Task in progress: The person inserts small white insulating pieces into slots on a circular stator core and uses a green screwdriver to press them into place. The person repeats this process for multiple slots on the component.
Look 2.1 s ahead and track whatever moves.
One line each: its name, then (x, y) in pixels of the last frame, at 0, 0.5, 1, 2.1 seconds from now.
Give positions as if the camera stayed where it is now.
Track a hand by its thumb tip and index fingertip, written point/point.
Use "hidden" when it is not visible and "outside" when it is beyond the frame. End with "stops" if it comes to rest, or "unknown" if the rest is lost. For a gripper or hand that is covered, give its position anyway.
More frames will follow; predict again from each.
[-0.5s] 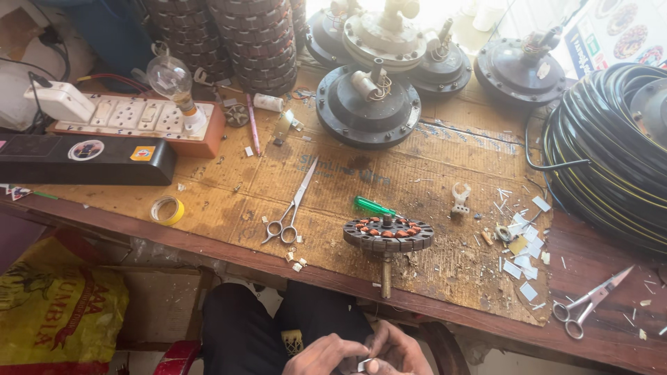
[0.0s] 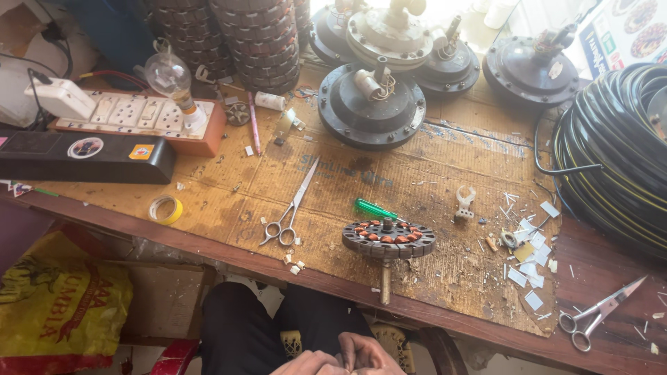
small dark metal part with a white piece: (352, 364) (346, 357) (341, 351) (351, 363)
left hand: (346, 363)/(334, 367) (332, 343)/(327, 343) (345, 341)/(341, 339) (341, 352)/(338, 332)
right hand: (353, 366)/(353, 363) (342, 349)/(342, 347) (351, 344)/(351, 336) (361, 360)/(363, 354)

